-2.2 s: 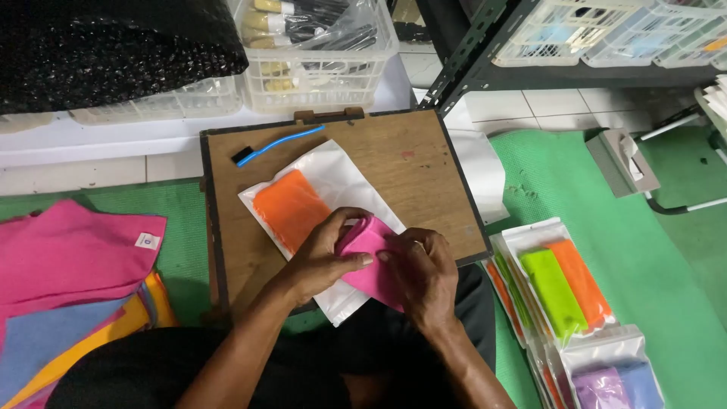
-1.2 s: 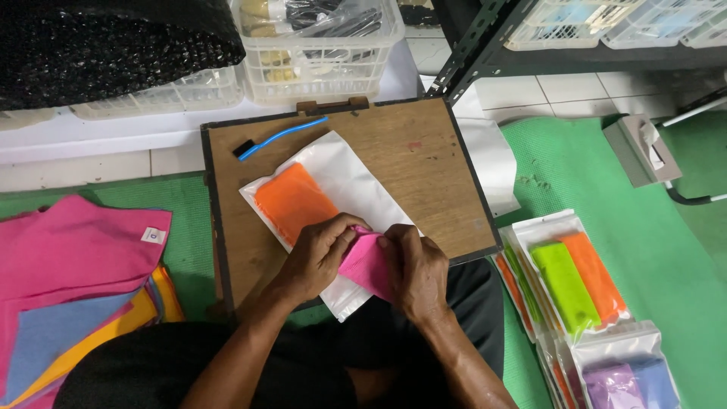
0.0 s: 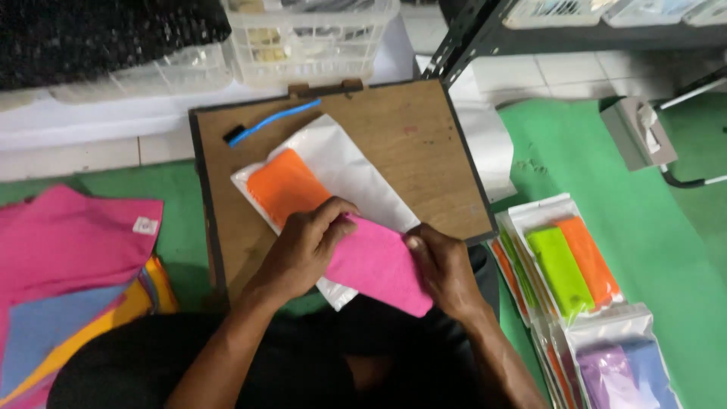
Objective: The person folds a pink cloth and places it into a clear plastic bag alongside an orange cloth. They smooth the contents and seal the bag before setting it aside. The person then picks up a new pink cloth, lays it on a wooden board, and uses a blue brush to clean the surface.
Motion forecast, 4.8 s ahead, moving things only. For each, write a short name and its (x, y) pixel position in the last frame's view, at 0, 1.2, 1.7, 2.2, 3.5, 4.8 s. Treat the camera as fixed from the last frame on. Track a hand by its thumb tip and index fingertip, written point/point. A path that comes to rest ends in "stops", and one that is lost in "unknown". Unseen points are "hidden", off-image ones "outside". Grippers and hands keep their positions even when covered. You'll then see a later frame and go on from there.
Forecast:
folded pink cloth: (378, 265) (392, 279) (395, 291) (387, 283) (410, 303) (395, 263)
left hand: (352, 224)/(356, 215) (373, 233)/(370, 240) (379, 242)/(369, 253) (367, 246)/(368, 248) (386, 264)/(383, 252) (363, 224)/(355, 222)
right hand: (411, 234)/(404, 246) (407, 260)/(406, 268) (412, 273)/(405, 277) (417, 289)/(403, 282) (426, 314)/(407, 304) (412, 292)/(414, 279)

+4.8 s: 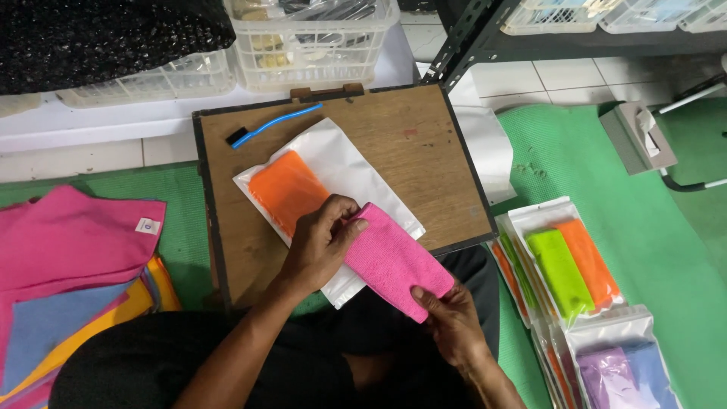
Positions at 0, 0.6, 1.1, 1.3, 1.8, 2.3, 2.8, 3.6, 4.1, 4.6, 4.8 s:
folded pink cloth: (395, 261) (409, 272) (487, 255) (471, 267) (426, 310) (413, 326) (444, 292) (405, 286) (396, 290) (398, 285) (405, 291)
left hand: (364, 222)/(356, 220) (381, 233)/(374, 235) (390, 281)/(377, 257) (353, 275)/(373, 256) (353, 260)/(353, 265) (367, 257)/(373, 244) (359, 251)/(360, 252) (401, 274)/(397, 265) (401, 271)/(400, 257) (388, 258)/(386, 261) (394, 266)/(377, 235)
right hand: (412, 290)/(415, 277) (432, 298)/(431, 280) (505, 289)/(508, 274) (496, 296)/(492, 278) (454, 323)/(463, 322) (443, 314)/(443, 304) (476, 293)/(477, 286) (434, 297)/(436, 234) (414, 282)/(409, 252) (373, 344)/(416, 286) (436, 307)/(431, 285)

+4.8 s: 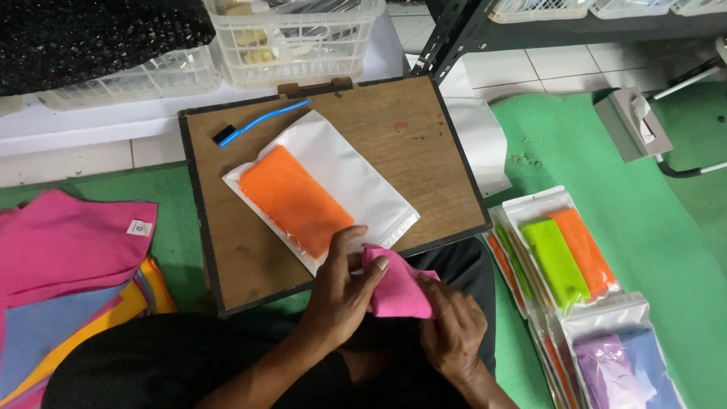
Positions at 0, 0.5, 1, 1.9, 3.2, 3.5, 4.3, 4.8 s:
folded pink cloth: (398, 286) (401, 286) (429, 274) (430, 307) (384, 243) (388, 240) (387, 228) (385, 232)
left hand: (386, 261)/(369, 231) (382, 265)/(377, 258) (362, 276)/(352, 257) (351, 262)/(353, 257) (366, 259)/(370, 244) (360, 270)/(347, 222) (364, 273)/(330, 198) (365, 270)/(324, 197)
right hand: (430, 301)/(424, 279) (411, 275)/(405, 275) (436, 252)/(427, 255) (418, 283)/(416, 287) (397, 219)/(389, 217) (401, 229)/(407, 217) (413, 237)/(415, 224) (392, 246)/(401, 249)

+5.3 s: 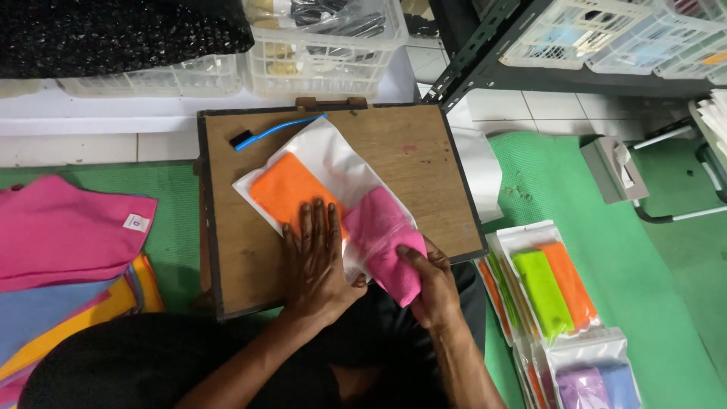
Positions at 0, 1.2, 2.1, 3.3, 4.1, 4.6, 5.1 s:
folded pink cloth: (387, 244) (391, 248) (382, 235) (388, 204) (405, 210) (410, 216) (419, 215)
clear plastic bag with white back: (325, 200) (326, 197) (322, 195) (328, 201) (344, 210) (344, 215) (329, 216)
folded orange cloth: (295, 200) (295, 200) (295, 200) (308, 219) (322, 232) (332, 239) (357, 245)
left hand: (366, 279)/(332, 207) (363, 282)/(341, 205) (362, 282)/(344, 204) (287, 204)/(255, 177) (297, 210)/(277, 195) (291, 187)/(288, 191) (266, 194)/(262, 191)
right hand: (399, 250)/(397, 243) (411, 253)/(406, 245) (399, 264)/(417, 238) (377, 266)/(395, 251) (383, 249)/(382, 246) (383, 255)/(387, 254) (408, 258)/(407, 257)

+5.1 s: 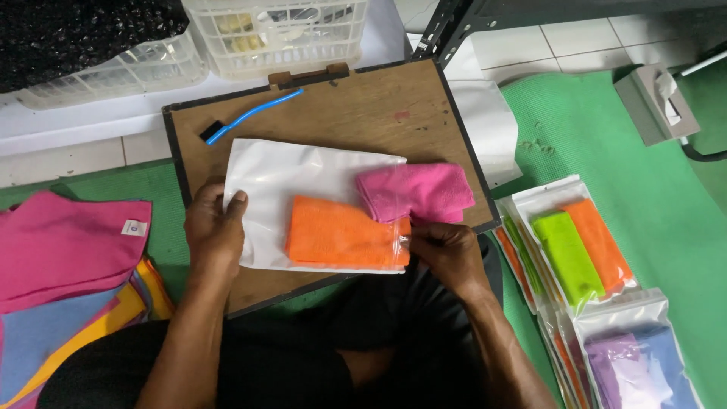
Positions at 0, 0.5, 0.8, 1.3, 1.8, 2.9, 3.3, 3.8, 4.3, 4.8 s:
folded pink cloth: (415, 192) (415, 192) (407, 196) (405, 203) (405, 200) (404, 199) (404, 194) (409, 194) (393, 193) (382, 197)
clear plastic bag with white back: (315, 206) (295, 205) (285, 203) (283, 204) (280, 206) (276, 205) (278, 207) (278, 205) (261, 215) (262, 221)
left hand: (242, 192)/(238, 189) (213, 189)/(203, 185) (298, 207)/(271, 173) (353, 238)/(326, 191) (354, 238)/(324, 191) (358, 239)/(316, 187) (356, 241)/(318, 189) (391, 217)/(362, 208) (339, 211)/(337, 213) (340, 205)/(338, 189)
right hand: (405, 241)/(405, 240) (414, 253)/(415, 251) (433, 194)/(431, 190) (396, 183)/(393, 173) (386, 194)/(390, 174) (410, 206)/(416, 192) (413, 188)/(406, 172) (420, 221)/(437, 189) (406, 195)/(414, 177) (385, 201)/(387, 188)

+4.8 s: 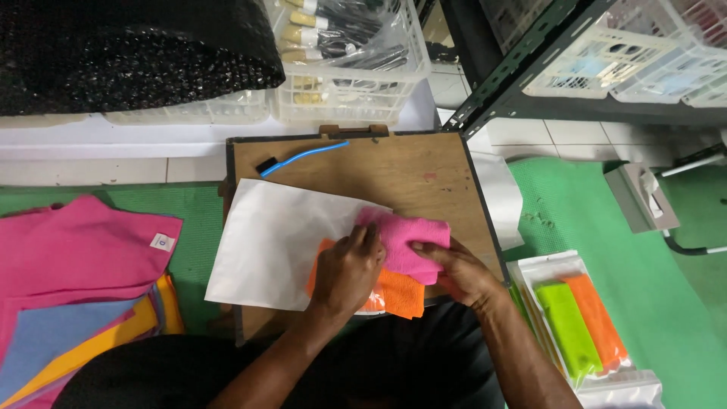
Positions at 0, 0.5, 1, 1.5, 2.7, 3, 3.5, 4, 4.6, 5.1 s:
folded pink cloth: (404, 242) (401, 242) (406, 244) (403, 259) (387, 250) (391, 245) (399, 227) (390, 225) stops
clear plastic bag with white back: (300, 248) (305, 232) (317, 222) (310, 215) (329, 207) (327, 210) (326, 208) (325, 203) stops
folded orange cloth: (373, 284) (377, 280) (382, 281) (351, 271) (368, 269) stops
left hand: (372, 244)/(373, 229) (381, 245)/(387, 233) (389, 254)/(398, 247) (388, 253)/(397, 239) (351, 228)/(343, 195) (351, 224)/(344, 195) (352, 223)/(344, 195) (371, 230)/(346, 196) (386, 267)/(385, 241) (373, 262)/(379, 260)
right hand: (412, 246)/(412, 235) (424, 265)/(417, 261) (429, 267)/(408, 235) (421, 295)/(384, 237) (485, 243)/(387, 201) (445, 247)/(421, 234) (422, 241)/(428, 222) (409, 246)/(415, 233) (419, 271)/(413, 256) (396, 284)/(392, 261)

